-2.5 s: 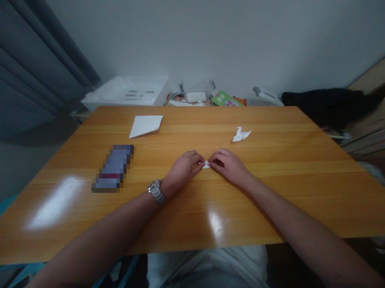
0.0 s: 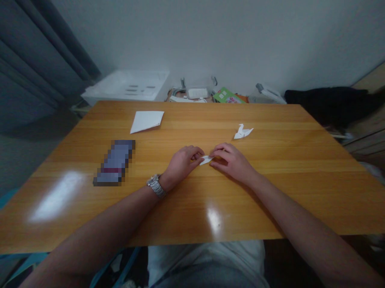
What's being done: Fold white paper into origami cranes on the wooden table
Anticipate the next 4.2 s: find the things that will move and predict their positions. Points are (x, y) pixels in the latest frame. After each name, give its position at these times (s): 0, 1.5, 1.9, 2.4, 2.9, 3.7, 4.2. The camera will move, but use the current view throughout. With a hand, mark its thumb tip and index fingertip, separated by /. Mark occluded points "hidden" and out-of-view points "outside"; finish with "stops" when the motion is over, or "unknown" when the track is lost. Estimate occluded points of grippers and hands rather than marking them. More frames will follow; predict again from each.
left hand: (203, 159)/(203, 158) (204, 160)/(204, 160) (206, 163)/(205, 163) (208, 174)/(212, 165) (213, 178)/(215, 164) (208, 174)/(214, 168) (206, 164)/(209, 161)

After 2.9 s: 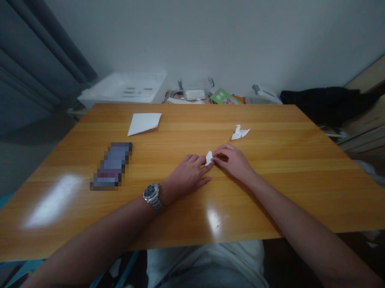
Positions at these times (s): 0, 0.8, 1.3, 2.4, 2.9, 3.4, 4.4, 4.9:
left hand: (211, 179)/(214, 165) (207, 175)/(212, 169) (204, 165)/(207, 162) (205, 159)/(202, 156) (205, 160)/(202, 157) (206, 160)/(202, 157) stops

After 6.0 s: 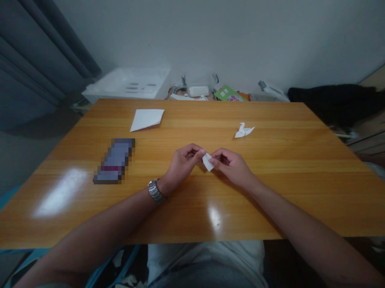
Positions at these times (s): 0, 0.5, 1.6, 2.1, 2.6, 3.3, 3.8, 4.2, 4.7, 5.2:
partly folded white origami paper: (208, 162) (207, 161) (205, 162) (210, 154) stops
left hand: (207, 151)/(204, 156) (207, 151)/(204, 153) (209, 156)/(205, 157) (206, 157)/(205, 153) (208, 163)/(209, 158) (207, 163)/(205, 151) (207, 162)/(206, 151) (206, 163)/(207, 151) (206, 161)/(210, 149) (205, 161)/(208, 153)
right hand: (210, 160)/(210, 161) (206, 168)/(209, 171) (207, 165)/(208, 164) (212, 158)/(212, 155) (213, 157)/(213, 160) (211, 160)/(210, 159) (211, 160)/(209, 159) (212, 161)/(212, 159) stops

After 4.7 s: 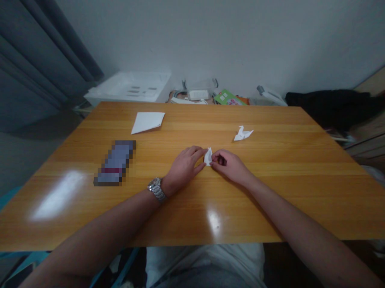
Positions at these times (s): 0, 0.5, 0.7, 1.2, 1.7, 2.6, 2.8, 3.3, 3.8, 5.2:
left hand: (205, 163)/(210, 151) (205, 164)/(208, 156) (205, 162)/(207, 159) (206, 161)/(204, 162) (206, 163)/(206, 162) (207, 167)/(207, 165) (207, 167)/(207, 166) (206, 165)/(206, 164) (206, 168)/(206, 165) (201, 169)/(208, 161)
right hand: (212, 164)/(212, 161) (212, 164)/(212, 163) (211, 164)/(212, 163) (212, 163)/(212, 163) (212, 163)/(212, 163) (212, 166)/(209, 168) (213, 166)/(209, 168) (212, 167)/(210, 169) (213, 167)/(211, 168) (216, 166)/(209, 163)

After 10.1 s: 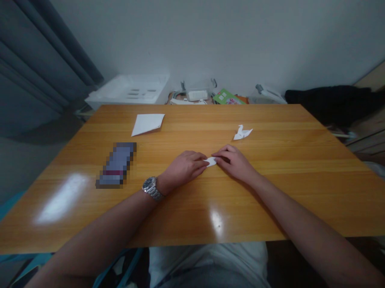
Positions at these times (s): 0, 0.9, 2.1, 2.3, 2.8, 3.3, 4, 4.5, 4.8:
left hand: (206, 168)/(209, 166) (205, 161)/(206, 156) (205, 164)/(204, 155) (205, 164)/(205, 156) (206, 164)/(206, 157) (205, 164)/(206, 160) (206, 163)/(206, 163) stops
right hand: (216, 159)/(212, 156) (212, 162)/(209, 160) (211, 164)/(212, 158) (211, 164)/(213, 158) (211, 165)/(213, 160) (210, 164)/(212, 161) (211, 163)/(212, 164) stops

